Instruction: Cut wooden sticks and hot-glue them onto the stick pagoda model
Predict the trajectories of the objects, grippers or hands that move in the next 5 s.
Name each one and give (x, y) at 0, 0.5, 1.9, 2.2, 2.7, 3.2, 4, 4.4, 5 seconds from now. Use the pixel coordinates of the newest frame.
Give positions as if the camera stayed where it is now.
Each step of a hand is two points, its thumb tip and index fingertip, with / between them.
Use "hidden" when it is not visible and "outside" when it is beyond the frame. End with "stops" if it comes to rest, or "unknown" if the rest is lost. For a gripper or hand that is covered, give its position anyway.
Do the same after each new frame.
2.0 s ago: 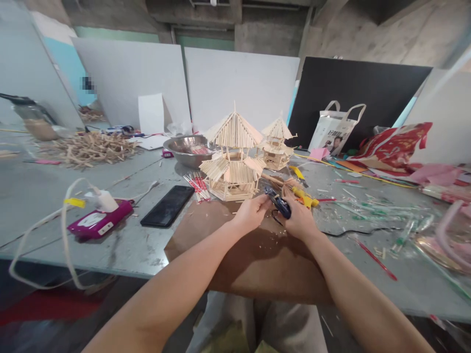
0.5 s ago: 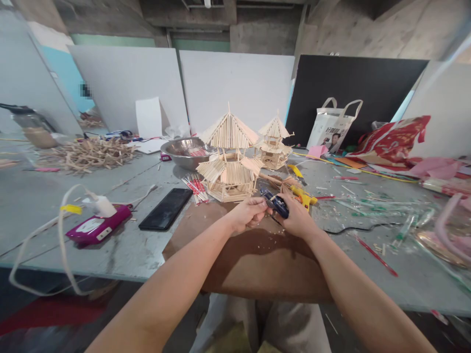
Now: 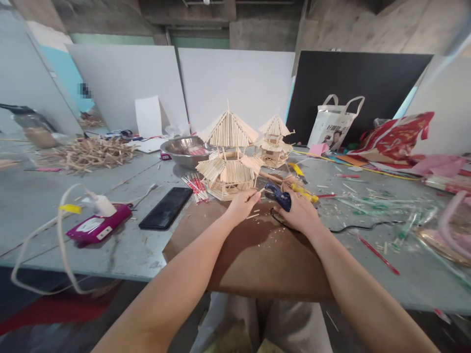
blue-handled cutters: (282, 199) (279, 212) stops
short wooden stick: (259, 193) (268, 202) (267, 203) (267, 201) (267, 203) (267, 204) (277, 196) (275, 195) (254, 198)
left hand: (261, 195)/(258, 205) (266, 205)/(261, 211) (268, 209)/(261, 213) (258, 201)/(256, 204) (264, 205)/(258, 209) (265, 207)/(261, 209) (243, 187)/(243, 190) (204, 193)/(204, 197) (242, 207)/(244, 209)
right hand: (277, 207)/(285, 192) (275, 203)/(272, 195) (275, 212)/(271, 212) (280, 202)/(276, 202) (277, 204)/(272, 203) (276, 206)/(271, 205) (288, 199)/(286, 199) (288, 197)/(286, 198) (279, 207)/(276, 197)

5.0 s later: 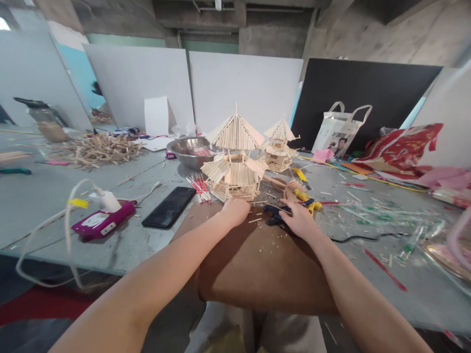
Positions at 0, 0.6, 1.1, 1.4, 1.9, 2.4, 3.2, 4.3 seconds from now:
long wooden chopstick: hidden hidden (201, 190) (202, 190) (266, 201) (274, 198) (298, 199) (307, 203)
red and clear chopstick wrapper: hidden hidden (201, 190) (202, 190) (267, 201) (274, 198) (293, 204) (275, 214)
left hand: (245, 210)/(246, 211) (223, 201)/(223, 204) (201, 197)/(204, 199) (201, 190)/(206, 192) (271, 197)/(266, 206) (278, 195)/(276, 203) (287, 215)/(286, 220) (266, 222)/(261, 229)
right hand: (282, 211)/(280, 201) (276, 214)/(280, 203) (278, 214)/(278, 206) (278, 213)/(278, 205) (266, 221)/(261, 208) (273, 212)/(269, 218) (302, 197)/(294, 196) (355, 187)/(342, 195)

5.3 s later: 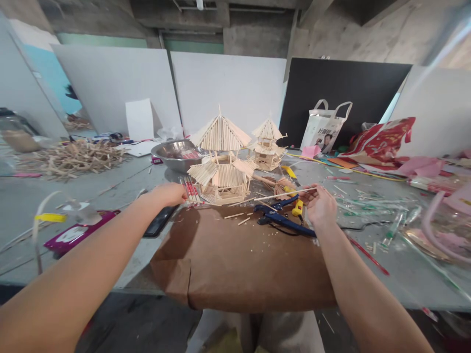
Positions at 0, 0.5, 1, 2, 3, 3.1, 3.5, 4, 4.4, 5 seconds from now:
blue-handled cutters: (280, 217) (280, 217) (280, 217) (280, 217) (293, 210) (300, 204) (329, 187) (288, 198) (270, 194) (269, 195)
long wooden chopstick: (276, 195) (272, 195) (272, 199) (241, 226) (260, 210) (260, 209) (261, 199) (273, 195) (253, 190) (255, 194)
red and clear chopstick wrapper: (204, 196) (180, 189) (178, 188) stops
right hand: (317, 185)/(314, 186) (310, 186)/(306, 187) (300, 189)/(293, 190) (242, 256)/(233, 244) (302, 216)/(291, 207) (308, 210)/(297, 201) (325, 201)/(327, 196) (287, 210)/(285, 207) (282, 213)/(271, 217) (264, 231)/(254, 220)

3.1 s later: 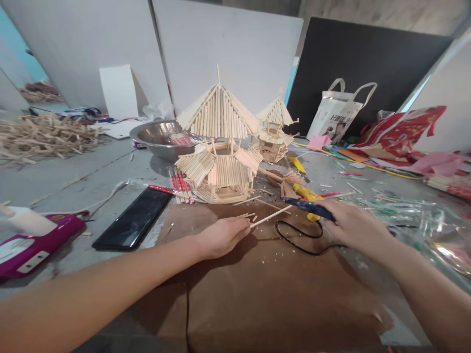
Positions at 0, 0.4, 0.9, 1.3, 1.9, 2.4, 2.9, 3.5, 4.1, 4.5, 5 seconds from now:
blue-handled cutters: (318, 210) (368, 196) (314, 210) (285, 199) (284, 202) (285, 200) (294, 208) (307, 200) (307, 204) stops
long wooden chopstick: (269, 217) (273, 205) (291, 203) (264, 194) (265, 199) (265, 196) (281, 201) (278, 198) (280, 202) stops
left hand: (252, 232)/(254, 237) (255, 218)/(252, 227) (285, 223)/(277, 231) (266, 216)/(264, 228) (264, 220)/(265, 232) (264, 216)/(264, 230) (274, 222)/(273, 238) (262, 213)/(261, 225) (261, 215)/(256, 228) (261, 214)/(253, 227) (262, 215)/(257, 219)
right hand: (329, 219)/(314, 206) (364, 216)/(365, 209) (314, 229)/(309, 223) (301, 226)/(284, 229) (272, 242)/(259, 226) (309, 187)/(298, 192) (302, 234)/(276, 218) (308, 218)/(305, 191) (307, 221)/(301, 196) (310, 221)/(301, 197) (306, 222)/(302, 205)

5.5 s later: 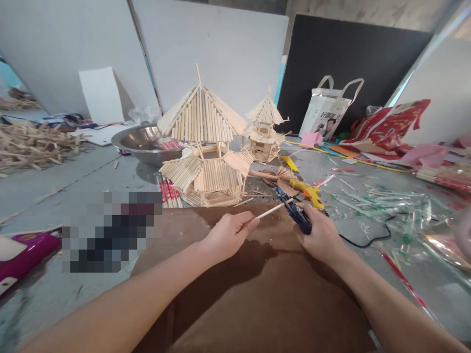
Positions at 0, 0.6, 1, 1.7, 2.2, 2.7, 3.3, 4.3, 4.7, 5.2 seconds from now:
blue-handled cutters: (296, 213) (295, 215) (293, 231) (291, 229) (297, 226) (294, 230) (292, 232) (289, 230) stops
long wooden chopstick: (272, 210) (269, 210) (266, 225) (264, 224) (266, 222) (265, 225) (267, 223) (263, 226) stops
left hand: (258, 221)/(250, 235) (257, 222)/(252, 235) (254, 244)/(259, 230) (249, 249)/(258, 230) (255, 237)/(253, 244) (257, 238)/(255, 245) (256, 240)/(254, 244) (253, 242)/(254, 241) (248, 245)/(254, 240) (248, 245)/(253, 240)
right hand: (297, 226)/(291, 209) (293, 225)/(291, 215) (281, 222)/(297, 244) (289, 239)/(299, 246) (298, 241)/(297, 246) (296, 244)/(297, 250) (293, 241)/(295, 245) (288, 242)/(293, 247) stops

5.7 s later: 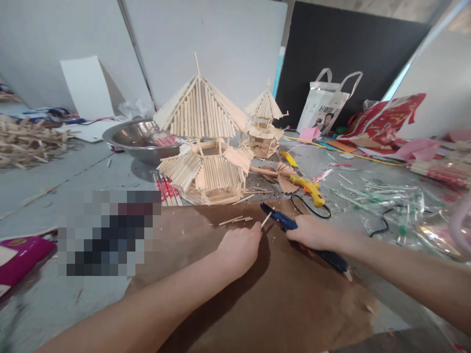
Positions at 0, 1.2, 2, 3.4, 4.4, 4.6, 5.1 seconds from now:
left hand: (256, 237)/(256, 236) (258, 235)/(256, 234) (252, 235)/(255, 232) (265, 225)/(272, 220) (250, 238)/(258, 224) (250, 236)/(257, 221) (256, 233)/(265, 214)
right hand: (290, 238)/(296, 244) (292, 239)/(298, 247) (291, 240)/(291, 245) (297, 238)/(295, 228) (278, 216)/(291, 229) (277, 214)/(288, 226) (289, 212)/(290, 223)

